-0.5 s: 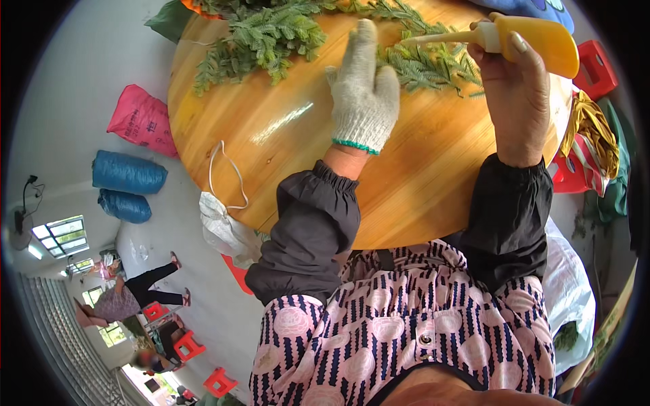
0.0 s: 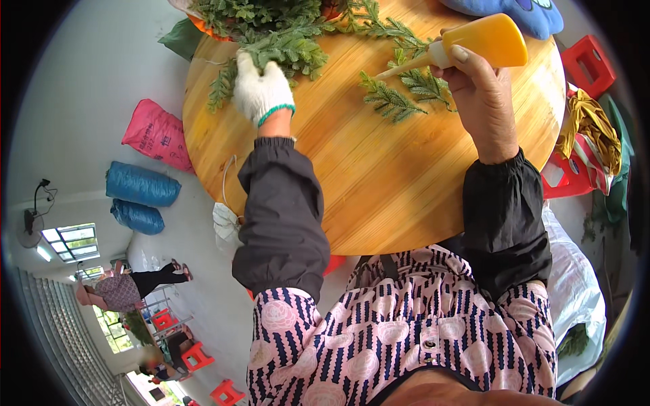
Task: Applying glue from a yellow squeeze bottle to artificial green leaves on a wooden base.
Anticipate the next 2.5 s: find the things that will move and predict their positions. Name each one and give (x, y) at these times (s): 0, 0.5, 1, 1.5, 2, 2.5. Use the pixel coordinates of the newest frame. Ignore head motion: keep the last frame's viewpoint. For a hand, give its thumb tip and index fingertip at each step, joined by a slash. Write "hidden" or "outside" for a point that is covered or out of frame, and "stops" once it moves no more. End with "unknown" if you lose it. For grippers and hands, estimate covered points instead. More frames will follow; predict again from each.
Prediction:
yellow squeeze glue bottle: (479, 44) (482, 47) (464, 53) (410, 104) (408, 117) (408, 115)
artificial green leaf sprig: (272, 47) (333, 131) (338, 141) (344, 133) (352, 131) (350, 140)
left hand: (268, 67)/(241, 57) (321, 160)/(327, 129) (344, 145)/(327, 108) (356, 143)/(329, 104) (365, 142)/(336, 102) (347, 146)/(347, 105)
right hand: (463, 47)/(450, 32) (458, 46)/(455, 29) (442, 68)/(438, 40) (373, 139)/(371, 112) (373, 148)/(366, 142) (376, 144)/(367, 144)

